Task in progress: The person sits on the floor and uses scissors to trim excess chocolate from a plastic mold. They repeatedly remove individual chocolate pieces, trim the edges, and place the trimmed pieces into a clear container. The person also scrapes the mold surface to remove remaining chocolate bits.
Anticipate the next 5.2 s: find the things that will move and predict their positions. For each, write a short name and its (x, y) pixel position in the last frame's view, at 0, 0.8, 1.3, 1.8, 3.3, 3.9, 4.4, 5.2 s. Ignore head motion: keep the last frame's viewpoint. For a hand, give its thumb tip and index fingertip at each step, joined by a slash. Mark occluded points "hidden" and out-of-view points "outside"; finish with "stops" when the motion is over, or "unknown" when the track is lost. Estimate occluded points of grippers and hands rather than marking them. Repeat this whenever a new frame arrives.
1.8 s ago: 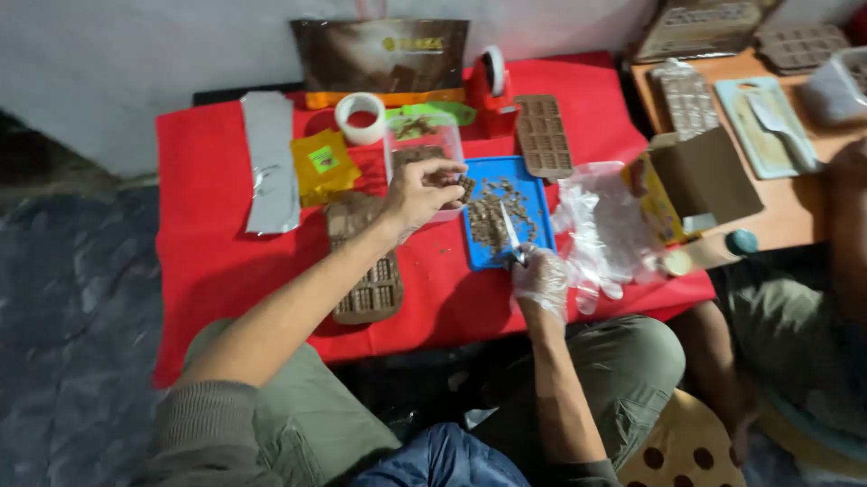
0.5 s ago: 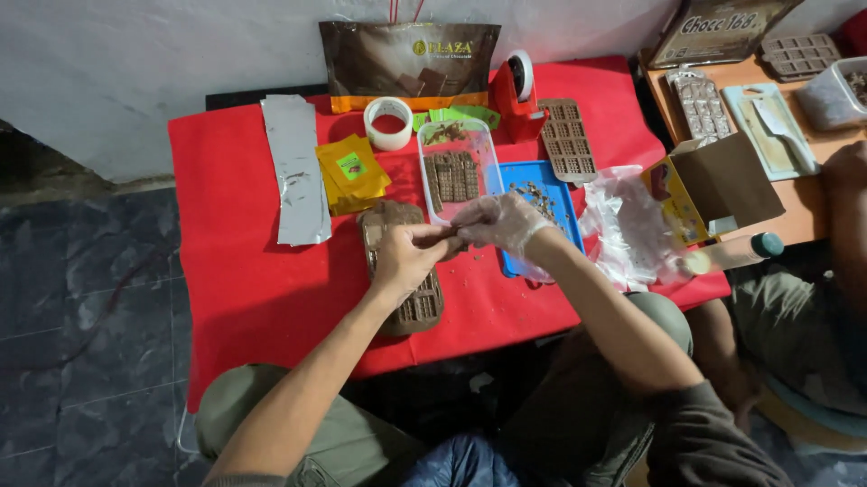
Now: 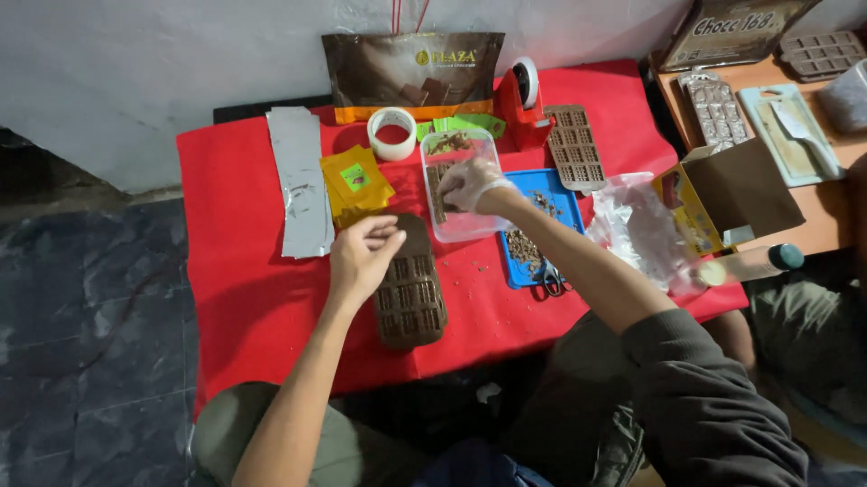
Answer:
left hand: (403, 236)/(394, 221) (405, 270)/(365, 228) (389, 270)/(360, 234) (397, 254)/(385, 243) (409, 255)/(408, 238) (408, 257)/(405, 235) (403, 256)/(389, 230) (403, 259)/(389, 231)
right hand: (444, 206)/(440, 196) (453, 212)/(447, 203) (458, 203)/(451, 193) (426, 248)/(421, 233) (398, 258)/(403, 224) (399, 259)/(406, 225) (402, 256)/(407, 222) (409, 243)/(408, 222)

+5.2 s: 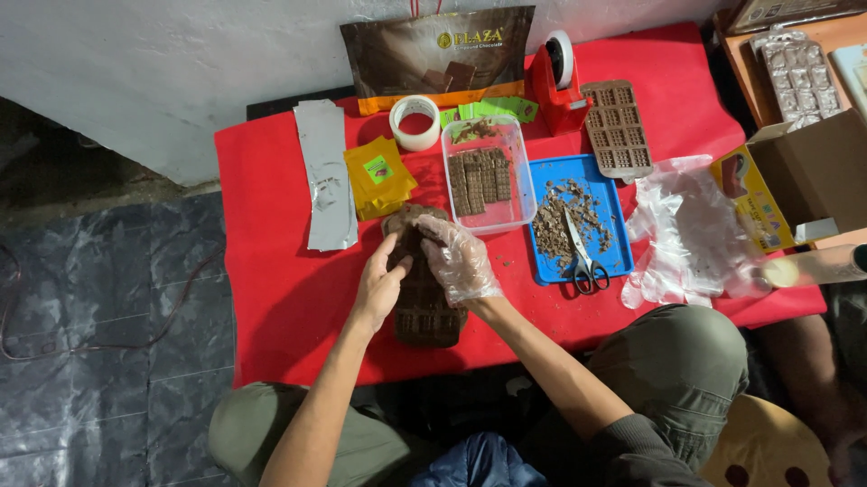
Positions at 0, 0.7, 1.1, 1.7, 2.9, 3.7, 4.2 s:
black-handled scissors: (583, 258) (583, 258) (583, 258) (582, 254) (574, 260) (556, 262) (557, 264)
small chocolate piece: (417, 231) (466, 229) (530, 225) (545, 211) (541, 192) (535, 197) (537, 200)
left hand: (416, 257)/(403, 227) (421, 258)/(405, 230) (515, 235)/(511, 214) (554, 218)/(552, 210) (545, 197)/(541, 177) (546, 200)/(539, 185) (548, 204)/(542, 188)
right hand: (421, 241)/(420, 219) (470, 234)/(480, 211) (528, 237)/(542, 219) (583, 267)/(592, 252) (566, 282)/(571, 263) (549, 288)/(554, 266) (550, 286)/(554, 266)

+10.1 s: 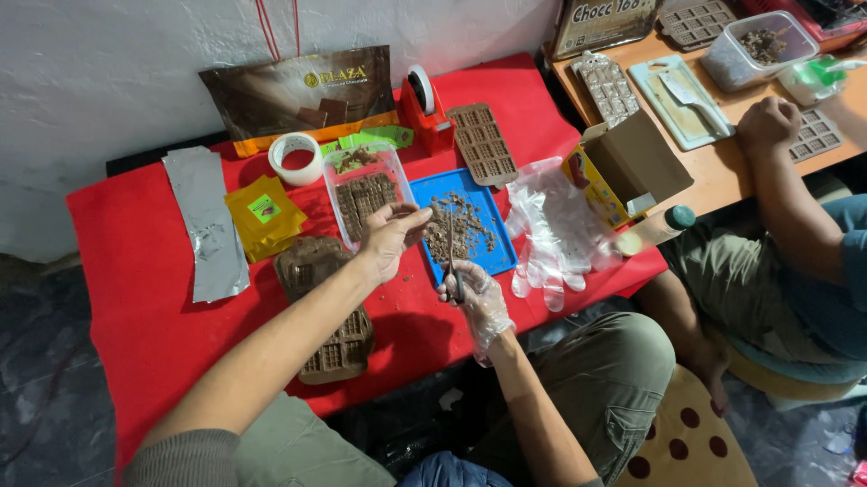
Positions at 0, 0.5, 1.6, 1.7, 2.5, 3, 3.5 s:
black-handled scissors: (451, 265) (448, 268) (454, 265) (456, 268) (475, 263) (477, 251) (449, 257)
small chocolate piece: (420, 212) (425, 213) (429, 215) (427, 215) (449, 230) hidden hidden
left hand: (432, 211)/(417, 208) (435, 211)/(427, 203) (441, 213)/(432, 205) (440, 214)/(433, 204) (457, 236)/(461, 219) (485, 253)/(474, 247) (467, 276)/(463, 252)
right hand: (446, 277)/(448, 265) (443, 282)/(443, 269) (448, 281)/(451, 269) (449, 281)/(454, 264) (464, 275)/(473, 259) (475, 276)/(480, 263) (452, 279)/(455, 267)

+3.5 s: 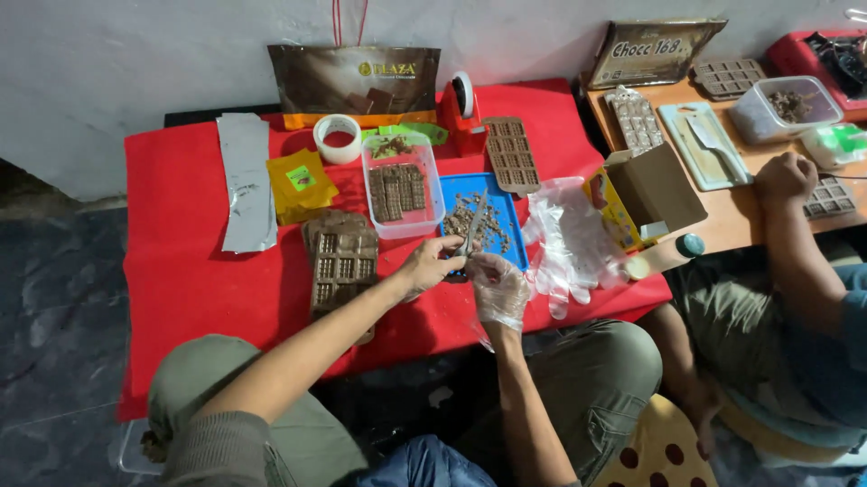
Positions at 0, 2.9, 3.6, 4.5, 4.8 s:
black-handled scissors: (469, 243) (452, 230) (450, 232) (464, 246) (478, 243)
left hand: (483, 263)/(482, 243) (453, 248)/(453, 229) (451, 251)/(451, 235) (448, 267)/(446, 250) (350, 256)/(328, 234)

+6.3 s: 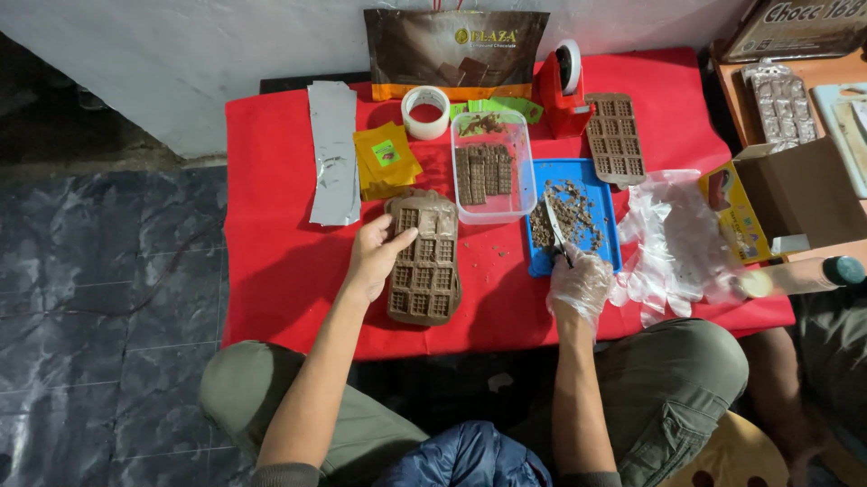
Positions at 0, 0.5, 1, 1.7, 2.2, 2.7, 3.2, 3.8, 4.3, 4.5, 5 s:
small chocolate piece: hidden hidden hidden hidden hidden hidden hidden (431, 221) (430, 221) (431, 221) (460, 217)
left hand: (431, 230)/(415, 216) (421, 228)/(413, 213) (422, 227)/(416, 215) (420, 228)/(418, 213) (421, 228)/(420, 218) (419, 227)/(417, 218) (426, 226)/(419, 220) (419, 230)/(419, 219) (426, 229)/(426, 220) (426, 229)/(426, 220) (409, 231)/(408, 220)
right hand: (561, 260)/(566, 248) (452, 249)/(465, 230) (413, 244)/(441, 214) (414, 243)/(451, 210) (416, 243)/(448, 213) (418, 240)/(444, 213) (424, 235)/(445, 211) (429, 230)/(447, 210) (432, 227)/(450, 209) (431, 226)/(446, 209) (458, 224)/(465, 210)

